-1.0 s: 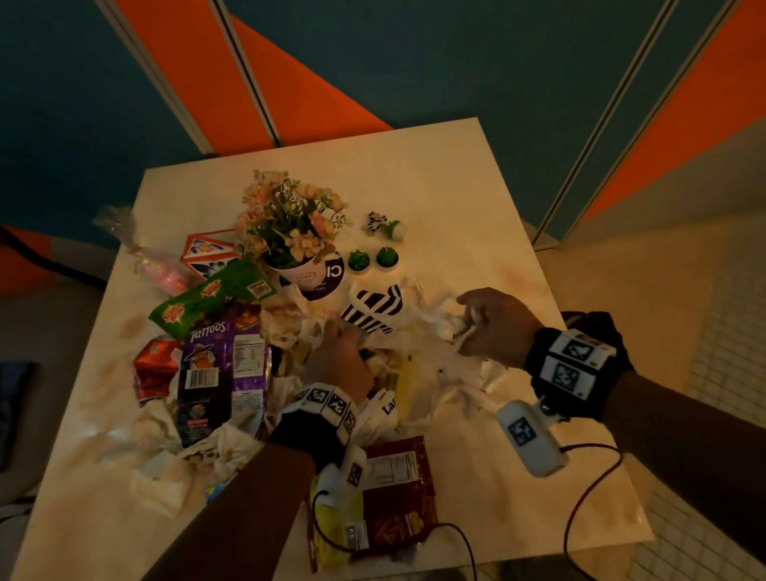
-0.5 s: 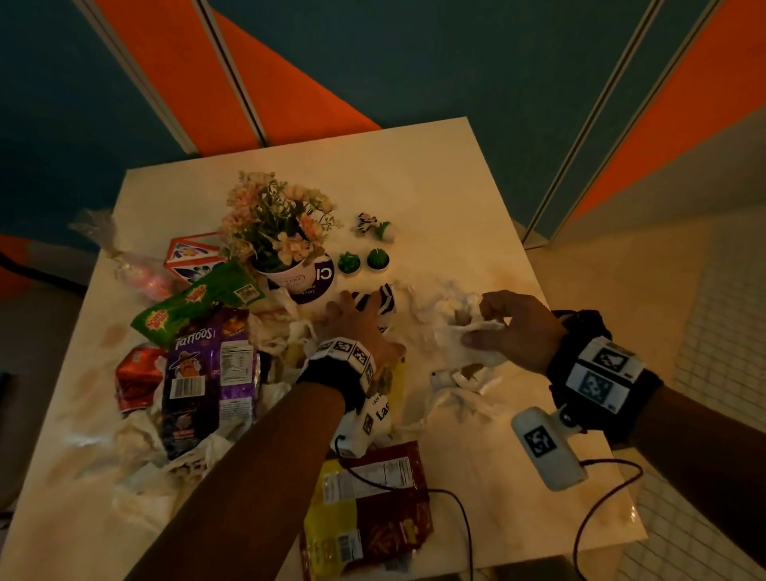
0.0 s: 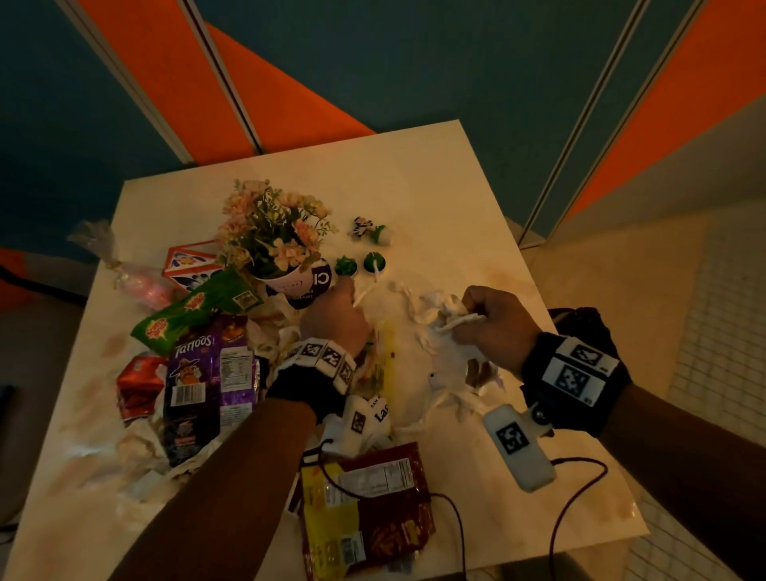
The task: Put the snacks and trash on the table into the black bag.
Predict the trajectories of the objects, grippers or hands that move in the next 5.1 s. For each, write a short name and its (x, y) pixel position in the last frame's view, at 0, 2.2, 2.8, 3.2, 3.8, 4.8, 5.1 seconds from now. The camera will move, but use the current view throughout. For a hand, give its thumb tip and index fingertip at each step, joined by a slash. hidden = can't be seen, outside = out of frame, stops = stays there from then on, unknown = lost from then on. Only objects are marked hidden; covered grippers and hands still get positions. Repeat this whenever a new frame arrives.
crumpled white tissue: (443, 319) (588, 361) hidden hidden hidden hidden hidden
black-and-white striped paper cup: (359, 295) (560, 350) hidden hidden hidden hidden hidden
red and yellow snack bag: (369, 509) (369, 509) (369, 509) (369, 509) (394, 503) (379, 479) (403, 433)
torn white tissue: (457, 395) (457, 395) (457, 395) (457, 395) (444, 371) (477, 371) (527, 342)
left hand: (355, 302)/(354, 285) (587, 376)/(558, 360) (707, 317)/(684, 312) (562, 313)/(547, 304) (395, 545)/(404, 435) (382, 482)/(363, 463) (426, 424)/(407, 408)
right hand: (448, 335)/(478, 316) (606, 385)/(588, 369) (700, 338)/(704, 331) (599, 352)/(585, 331) (464, 408)/(435, 352) (478, 367)/(486, 364) (532, 345)/(559, 341)

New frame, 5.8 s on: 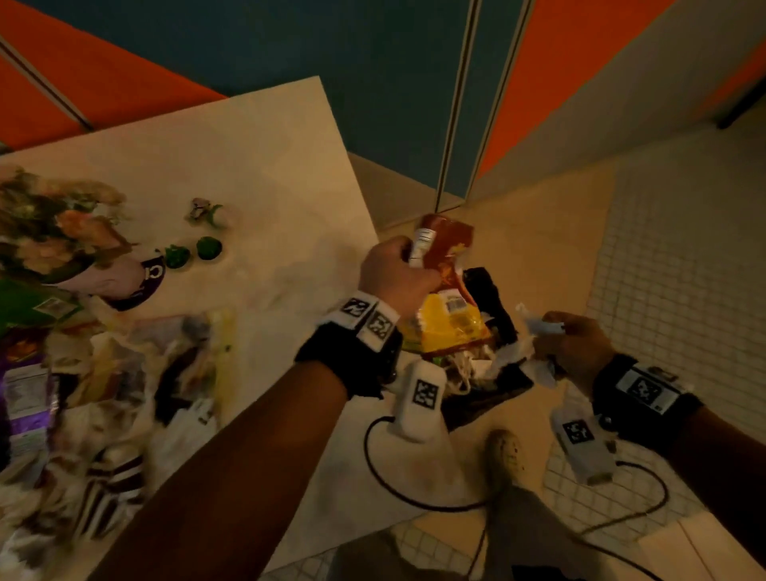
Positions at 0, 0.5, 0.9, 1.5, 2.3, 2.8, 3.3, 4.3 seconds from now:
red and yellow snack bag: (444, 287) (474, 305) (476, 317) (472, 303) stops
torn white tissue: (533, 341) (497, 339) hidden hidden hidden hidden hidden hidden
clear wrapper with yellow edges: (174, 359) (174, 359) (174, 359) (174, 359) (174, 359) (185, 356) (197, 353) (133, 312)
flattened white and blue Lagun carton: (186, 434) (186, 434) (186, 434) (186, 434) (186, 434) (186, 434) (186, 434) (183, 453)
small white tissue scrap: (264, 294) (264, 294) (264, 294) (264, 294) (264, 294) (266, 290) (306, 344) hidden
left hand: (442, 274)/(432, 258) (473, 321)/(455, 314) (474, 333)/(453, 319) (491, 260)/(472, 263) (133, 373)/(135, 354) (153, 385)/(149, 317) (173, 402)/(181, 316) (116, 299)/(107, 318)
right hand: (538, 344)/(558, 343) (501, 349)/(507, 353) (491, 356)/(480, 340) (508, 295)/(494, 288) (264, 332)/(259, 280) (263, 381)/(263, 312) (301, 372)/(297, 357) (171, 441)/(192, 394)

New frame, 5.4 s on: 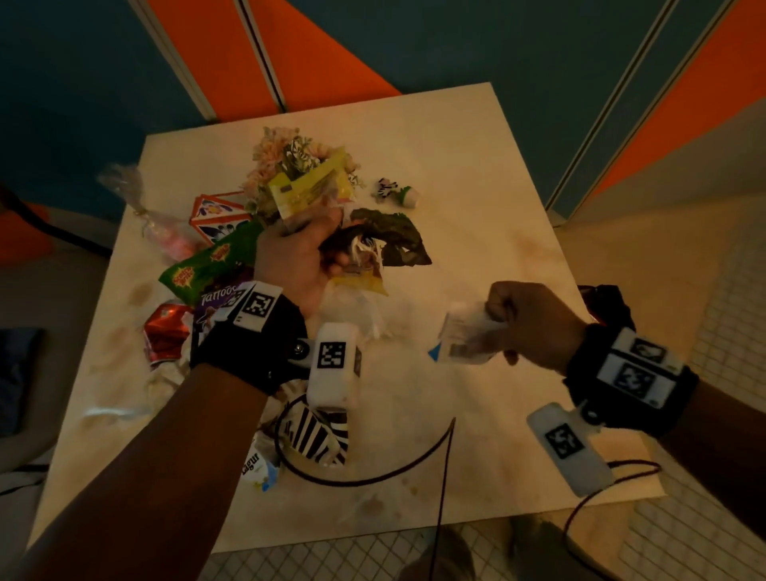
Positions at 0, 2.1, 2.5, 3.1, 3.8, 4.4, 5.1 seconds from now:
clear wrapper with yellow edges: (335, 216) (609, 319) stops
black-and-white striped paper cup: (317, 431) (317, 431) (317, 431) (317, 431) (317, 431) (327, 417) (345, 392)
thin white tissue strip: hidden hidden (375, 336) (375, 336) (375, 336) (346, 349) (364, 321)
left hand: (337, 212)/(339, 213) (622, 336)/(581, 318) unknown
right hand: (475, 345)/(511, 318) (653, 363)/(626, 331) (689, 312)/(670, 293) (528, 324)/(512, 292) (524, 339)/(516, 343) (367, 342)/(352, 338) (387, 301)/(372, 306)

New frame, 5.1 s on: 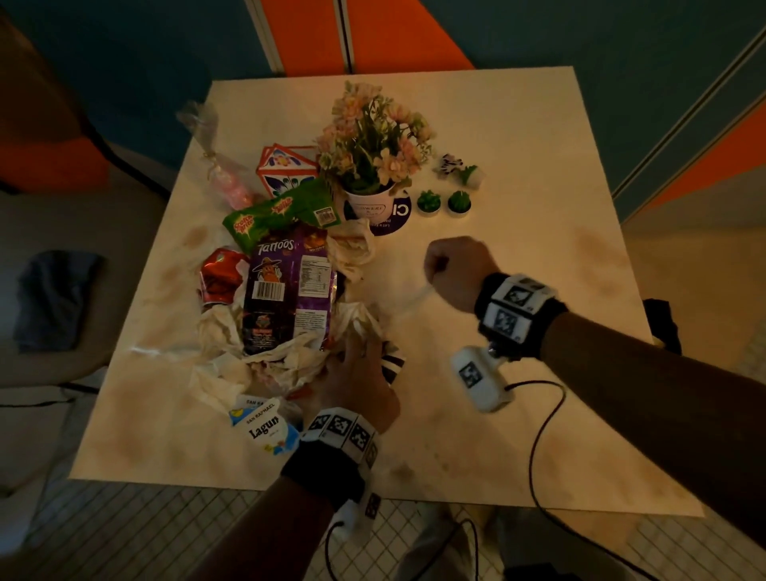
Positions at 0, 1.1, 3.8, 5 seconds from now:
black-and-white striped paper cup: (385, 362) (388, 288) (638, 345) outside
thin white tissue strip: (419, 294) (520, 306) hidden hidden
left hand: (389, 385)/(370, 327) (383, 306)/(388, 289) (643, 363)/(616, 350) (612, 241)/(618, 234)
right hand: (446, 276)/(431, 280) (553, 277)/(545, 284) (644, 395)/(656, 402) (690, 293)/(670, 283)

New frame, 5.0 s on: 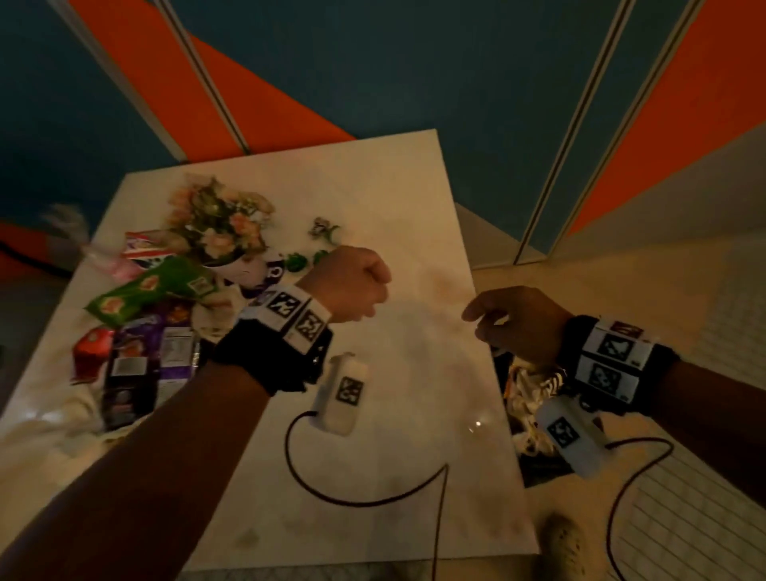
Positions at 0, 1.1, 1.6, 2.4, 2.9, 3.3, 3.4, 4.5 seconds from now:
Lagun carton bunched with white tissue: (33, 515) (33, 515) (68, 506) (102, 455) (29, 469) (80, 483) (96, 507) outside
small crumpled clear wrapper: hidden (210, 374) (210, 374) (211, 382) (263, 357) hidden hidden hidden
red and white printed wrapper: hidden hidden hidden hidden (111, 423) (143, 441) (153, 448) (79, 459)
purple Tattoos snack bag: (150, 359) (150, 359) (150, 359) (150, 359) (150, 359) (154, 355) (151, 359) (112, 354)
left hand: (387, 291)/(394, 284) (89, 392)/(89, 378) (110, 532)/(97, 453) (160, 468)/(176, 428) (62, 480)/(57, 470) (121, 489)/(98, 478) (123, 508)/(125, 487) (19, 491)/(18, 476)
right hand: (479, 329)/(466, 320) (325, 376)/(327, 351) (235, 395)/(236, 390) (229, 390)/(216, 394) (273, 373)/(259, 365) (230, 362)/(193, 375) (207, 364)/(189, 376) (77, 501)/(92, 433)

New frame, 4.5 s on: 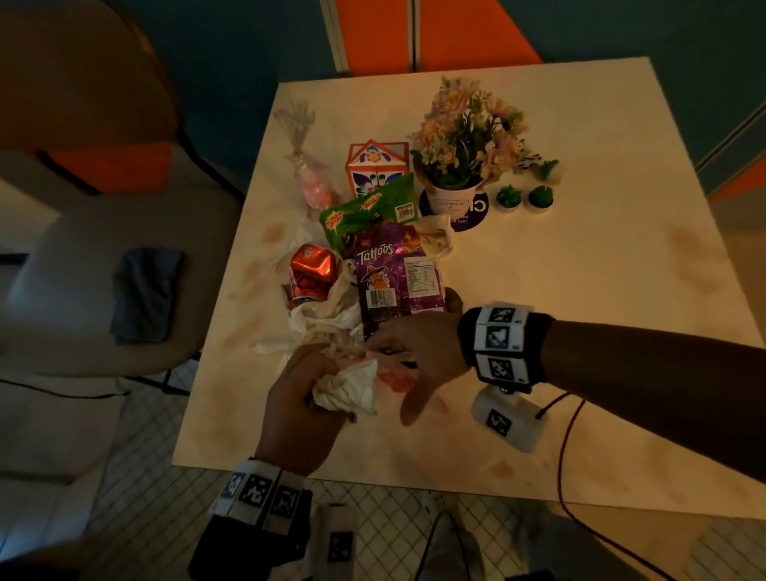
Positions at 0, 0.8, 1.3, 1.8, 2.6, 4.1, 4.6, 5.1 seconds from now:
Lagun carton bunched with white tissue: (345, 387) (339, 353) (262, 370) (269, 370) outside hidden (700, 344) (700, 344)
red and white printed wrapper: (389, 371) (429, 347) (386, 356) (474, 242) outside hidden outside outside
left hand: (362, 394)/(348, 379) (364, 357)/(367, 340) (261, 377)/(272, 356) (287, 378)/(294, 347) outside unknown
right hand: (396, 411)/(364, 348) (467, 372)/(456, 314) (410, 332)/(383, 314) (512, 219)/(481, 232) outside unknown

